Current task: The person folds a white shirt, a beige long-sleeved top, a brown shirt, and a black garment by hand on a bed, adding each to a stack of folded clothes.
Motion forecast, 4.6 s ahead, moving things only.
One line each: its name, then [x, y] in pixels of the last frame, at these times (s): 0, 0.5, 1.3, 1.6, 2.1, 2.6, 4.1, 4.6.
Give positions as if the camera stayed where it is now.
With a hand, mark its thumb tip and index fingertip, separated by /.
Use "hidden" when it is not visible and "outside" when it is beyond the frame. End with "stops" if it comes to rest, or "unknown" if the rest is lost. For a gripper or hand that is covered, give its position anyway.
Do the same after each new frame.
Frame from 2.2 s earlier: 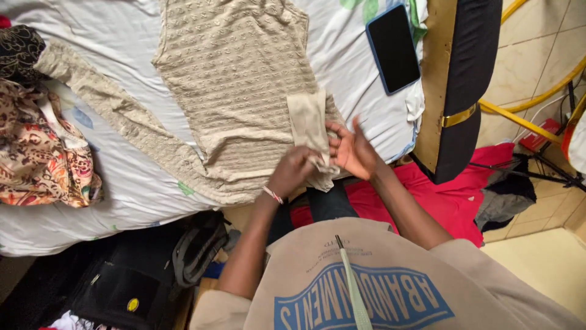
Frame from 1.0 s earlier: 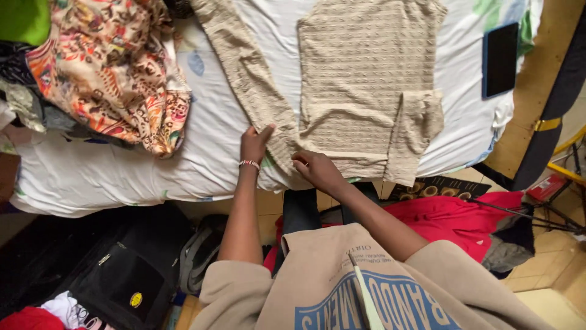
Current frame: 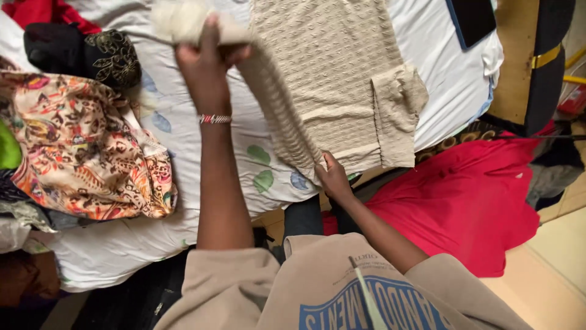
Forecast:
beige knit long-sleeved top: [330, 73] [332, 66] [351, 56] [344, 66] [340, 77] [336, 75] [346, 64] [346, 60]
left hand: [210, 20]/[217, 22] [275, 106]/[276, 107] [262, 84]/[294, 92] [294, 91]/[301, 95] [251, 74]/[247, 74] [264, 44]/[262, 59] [294, 88]/[277, 88] [284, 84]/[283, 90]
right hand: [316, 165]/[314, 158] [323, 158]/[331, 159] [329, 117]/[324, 103] [334, 178]/[335, 162] [299, 176]/[319, 148] [327, 162]/[332, 153] [332, 124]/[338, 120] [301, 128]/[306, 116]

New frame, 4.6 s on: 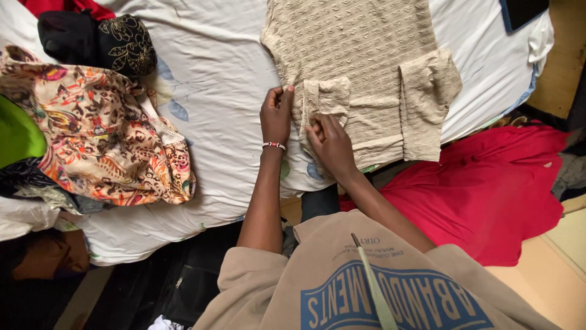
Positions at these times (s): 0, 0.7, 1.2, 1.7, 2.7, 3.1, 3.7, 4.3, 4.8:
beige knit long-sleeved top: [355, 64] [346, 69] [361, 77] [359, 68] [389, 31] [383, 39] [372, 53] [385, 67] [377, 55]
left hand: [292, 89]/[291, 93] [274, 38]/[271, 45] [306, 24]/[303, 25] [298, 56]/[303, 57] [420, 74]/[407, 80] [416, 74]/[392, 80] [409, 89]/[393, 93] [401, 93]/[390, 90] [418, 86]/[413, 79]
right hand: [307, 132]/[313, 120] [314, 148]/[316, 137] [325, 147]/[339, 141] [443, 115]/[440, 115] [435, 133]/[429, 127] outside [436, 79]/[440, 82] [419, 160]/[419, 152] [419, 36]/[416, 20]

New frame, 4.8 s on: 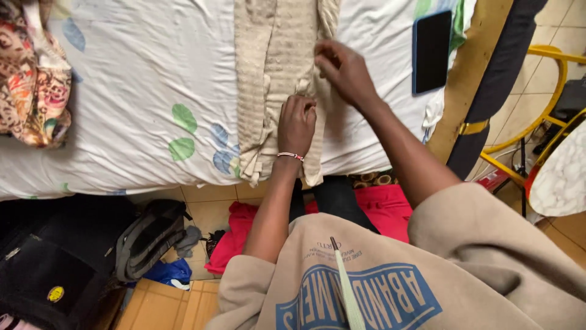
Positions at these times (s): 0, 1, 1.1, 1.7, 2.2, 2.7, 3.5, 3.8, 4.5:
beige knit long-sleeved top: [282, 64] [285, 48] [285, 40] [279, 93] [280, 133] [280, 119] [286, 67] [283, 43] [288, 58]
left hand: [313, 108]/[311, 101] outside outside [237, 110]/[239, 101] [261, 212]/[252, 179] [256, 182]/[256, 166] [250, 37]/[249, 45] [251, 29]/[245, 32] [258, 118]/[263, 76]

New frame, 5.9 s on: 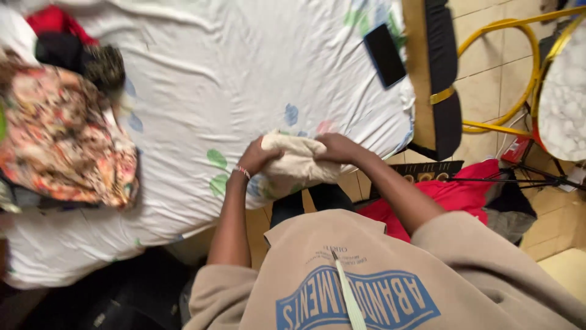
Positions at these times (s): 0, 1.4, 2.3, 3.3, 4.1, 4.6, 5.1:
beige knit long-sleeved top: [298, 158] outside outside hidden outside outside outside
left hand: [282, 152]/[280, 141] outside outside unknown
right hand: [315, 156]/[315, 146] outside outside unknown

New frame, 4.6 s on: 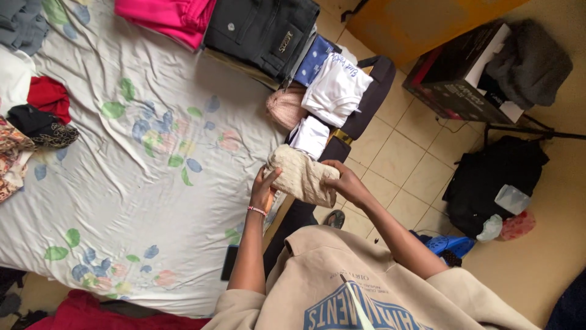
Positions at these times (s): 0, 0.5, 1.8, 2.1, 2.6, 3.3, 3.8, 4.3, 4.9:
beige knit long-sleeved top: [304, 177] [314, 176] [290, 181] [291, 174] [292, 174] [287, 169] stops
left hand: [277, 170]/[275, 161] [313, 190]/[302, 172] [290, 194]/[291, 188] [298, 189]/[297, 184] [300, 185]/[290, 183] [292, 250]/[285, 242] outside outside outside
right hand: [324, 182]/[322, 164] [326, 162]/[314, 164] [303, 192]/[305, 167] [304, 186]/[306, 164] [306, 191]/[309, 176] [345, 279]/[348, 266] outside outside outside

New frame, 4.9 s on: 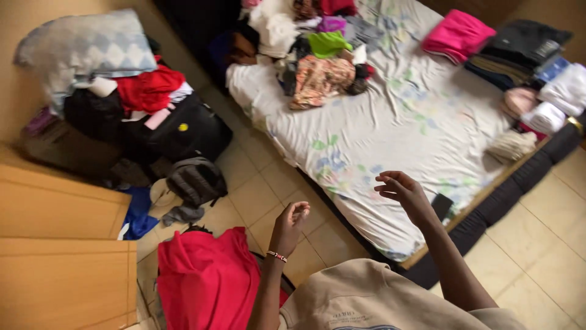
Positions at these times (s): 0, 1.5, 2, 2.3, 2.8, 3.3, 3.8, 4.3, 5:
brown shirt: [242, 49] [242, 49] [247, 52] [254, 46] [263, 21] [320, 1] [338, 91] [339, 90] [401, 130]
black garment: hidden [248, 16] [248, 16] [248, 16] [268, 4] [275, 7] [279, 10] stops
left hand: [306, 211]/[306, 206] [236, 28]/[236, 32] [248, 22]/[251, 16] [251, 3]/[252, 4] outside outside [301, 11]/[310, 12] [294, 20]/[300, 23] [357, 85]/[360, 90]
right hand: [388, 178]/[381, 176] [281, 9]/[281, 16] [267, 14]/[269, 22] [275, 12]/[277, 21] outside [311, 10]/[328, 2] [360, 85]/[368, 73] [344, 95]/[348, 91] [437, 139]/[438, 134]

